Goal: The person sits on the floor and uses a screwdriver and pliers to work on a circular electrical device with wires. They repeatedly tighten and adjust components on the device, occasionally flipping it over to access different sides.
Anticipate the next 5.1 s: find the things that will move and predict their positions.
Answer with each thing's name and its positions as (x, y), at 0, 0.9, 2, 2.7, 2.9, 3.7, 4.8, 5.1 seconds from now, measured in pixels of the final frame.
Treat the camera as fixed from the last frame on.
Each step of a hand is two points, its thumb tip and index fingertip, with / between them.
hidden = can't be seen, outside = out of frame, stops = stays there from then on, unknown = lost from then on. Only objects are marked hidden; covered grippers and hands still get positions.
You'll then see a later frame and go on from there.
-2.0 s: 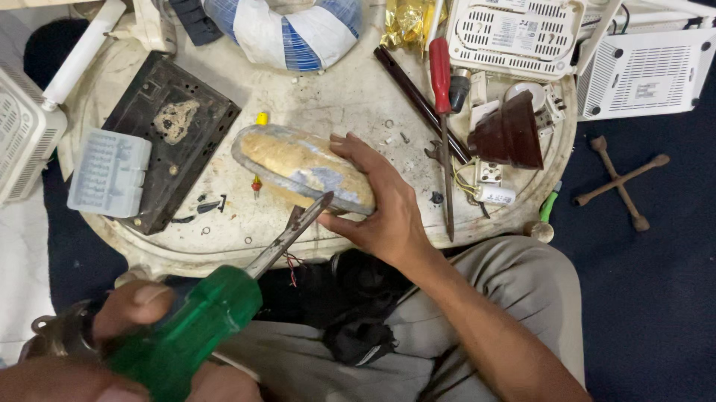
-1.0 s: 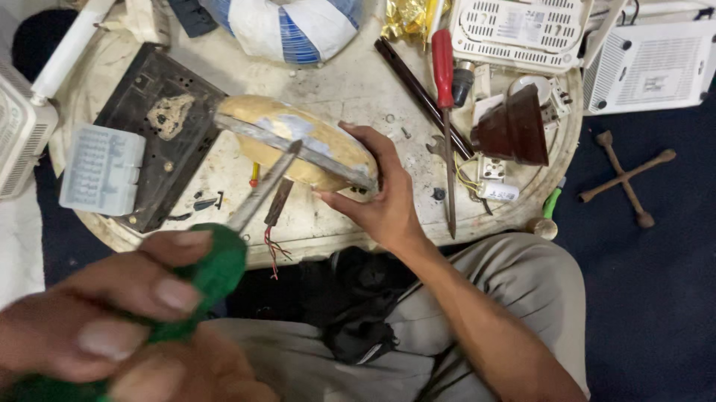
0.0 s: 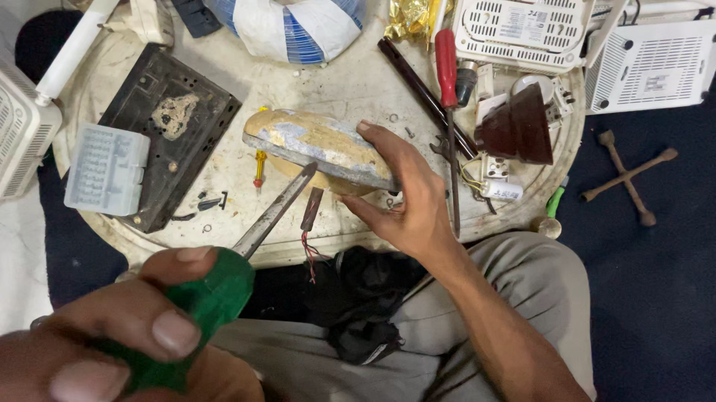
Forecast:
green-handled large screwdriver: (213, 285) (228, 285) (254, 198) (348, 328) (315, 326) (386, 366) (259, 207) (294, 206)
round cream fan motor with wires: (319, 153) (318, 151) (366, 169) (289, 137) (293, 132) (300, 132) (360, 136) (363, 142)
left hand: (117, 385)/(108, 361) (141, 396)/(135, 364) (339, 248)/(321, 195) (375, 279)/(351, 222) (377, 279)/(358, 221) (408, 277)/(390, 233) (357, 189)/(364, 179) (378, 201)/(379, 170)
right hand: (344, 197)/(367, 127) (344, 197)/(369, 125) (350, 189)/(364, 117) (353, 193)/(358, 116) (356, 184)/(360, 113) (356, 197)/(348, 131) (353, 183)/(357, 98) (349, 188)/(354, 97)

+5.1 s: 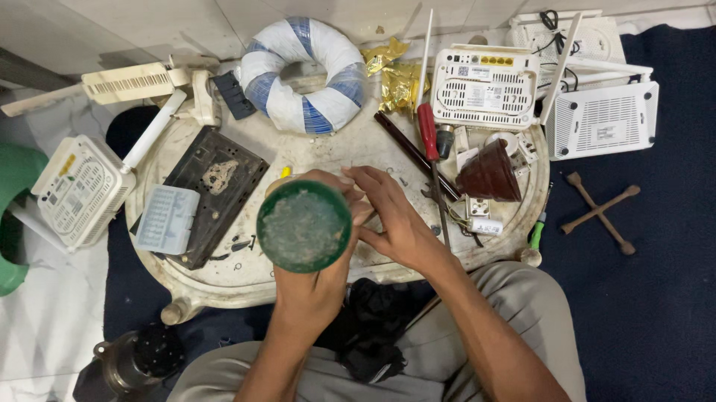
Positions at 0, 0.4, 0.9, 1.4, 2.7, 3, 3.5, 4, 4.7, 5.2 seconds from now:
green-handled large screwdriver: (305, 224) (287, 226) (277, 229) (290, 220) (325, 215) (393, 210) (356, 209) (327, 167) (305, 265) (364, 374)
round cream fan motor with wires: (358, 199) (361, 204) (351, 199) (364, 201) (388, 206) (340, 232) (368, 217) (378, 221) (373, 216) (362, 224)
left hand: (359, 222)/(358, 201) (354, 217)/(352, 206) (347, 218)/(349, 202) (348, 214)/(348, 198) (375, 229)/(372, 210) (421, 239)/(417, 208) (399, 228)/(393, 205) (357, 176)/(357, 157) (366, 261)/(334, 236) (402, 340)/(366, 344)
right hand: (350, 236)/(349, 169) (349, 231)/(349, 166) (346, 234)/(353, 167) (363, 233)/(376, 171) (416, 212)/(431, 161) (413, 227)/(403, 194) (417, 213)/(406, 190) (408, 221)/(400, 194) (403, 250)/(392, 226) (401, 260)/(388, 227)

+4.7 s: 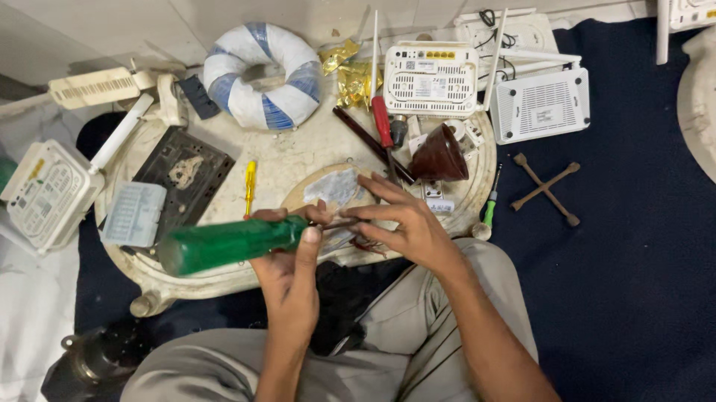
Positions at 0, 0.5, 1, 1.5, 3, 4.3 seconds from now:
green-handled large screwdriver: (257, 238) (320, 344) (361, 342) (346, 324) (367, 158) (380, 134)
round cream fan motor with wires: (330, 201) (320, 209) (319, 211) (321, 212) (333, 205) (285, 190)
left hand: (316, 233)/(284, 211) (357, 311)/(321, 314) (380, 305)/(355, 325) (378, 275)/(331, 282) (347, 241)/(337, 190) (248, 176)/(250, 180)
right hand: (361, 232)/(348, 209) (359, 242)/(344, 210) (356, 244)/(344, 212) (359, 244)/(347, 212) (385, 209)/(373, 211) (349, 207)/(374, 201)

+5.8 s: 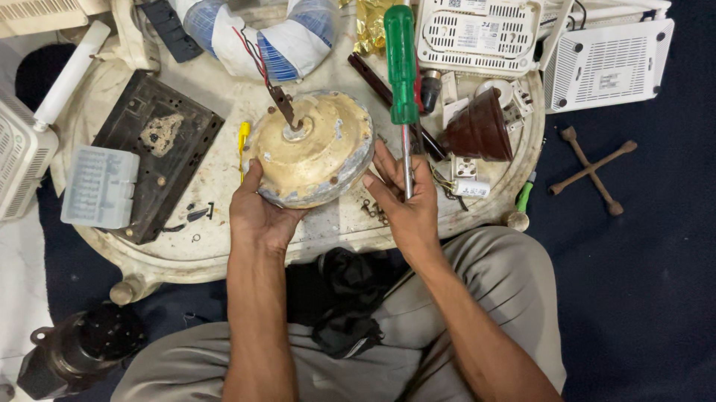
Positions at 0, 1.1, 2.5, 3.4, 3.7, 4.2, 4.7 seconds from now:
green-handled large screwdriver: (404, 95) (389, 124) (338, 170) (326, 193) (326, 182) (352, 188) (351, 201)
left hand: (252, 165)/(278, 149) (273, 177)/(279, 174) (327, 211)/(318, 181) (304, 251)/(292, 212) (304, 251)/(289, 213) (320, 253)/(314, 213) (315, 265)/(317, 214)
right hand: (368, 181)/(395, 178) (384, 177)/(377, 177) (375, 215)/(369, 204) (383, 173)/(374, 155) (386, 179)/(373, 153) (382, 177)/(372, 155) (377, 192)/(370, 159)

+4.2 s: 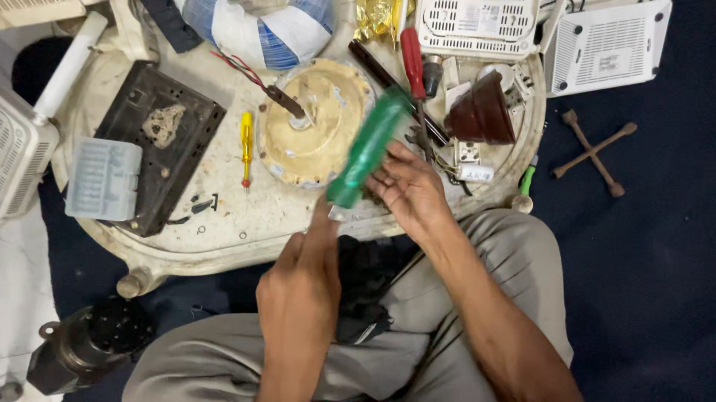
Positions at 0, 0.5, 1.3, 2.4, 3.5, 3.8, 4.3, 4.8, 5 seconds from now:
green-handled large screwdriver: (358, 168) (357, 180) (348, 168) (381, 131) (376, 91) stops
round cream fan motor with wires: (317, 123) (315, 119) (323, 124) (322, 108) stops
left hand: (327, 234)/(319, 194) (321, 247)/(322, 196) (325, 219)/(314, 194) (382, 214)/(372, 174) (702, 183)/(705, 151) outside outside outside outside
right hand: (385, 159)/(374, 137) (380, 174)/(372, 142) (384, 173)/(373, 143) (379, 162)/(390, 132) outside outside outside outside outside

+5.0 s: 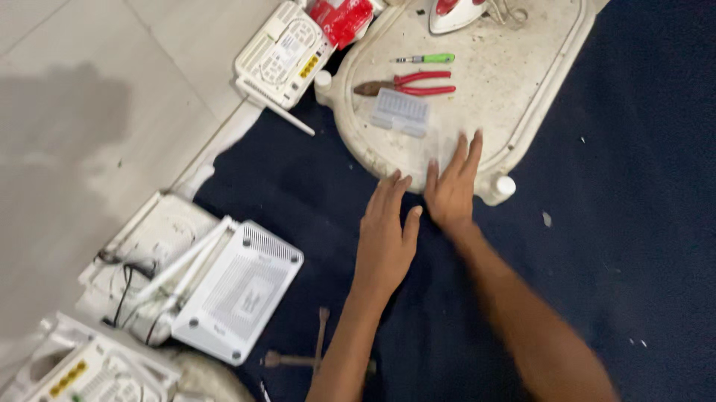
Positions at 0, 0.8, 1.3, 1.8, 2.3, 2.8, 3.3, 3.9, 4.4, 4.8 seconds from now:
red-handled pliers: (403, 85) (403, 85) (407, 70) (413, 76) (458, 82) (428, 181) (385, 214) outside outside outside
left hand: (418, 209)/(406, 179) (415, 146)/(403, 106) (417, 139)/(399, 112) (441, 189)/(417, 151) (431, 182)/(424, 158) (432, 220)/(421, 200) (386, 239)/(378, 223) outside outside outside
right hand: (435, 158)/(467, 129) (433, 120)/(443, 75) (425, 104)/(433, 93) (422, 101)/(435, 98) (466, 122)/(472, 107) (447, 221)/(441, 210) (391, 239)/(392, 220) outside outside outside

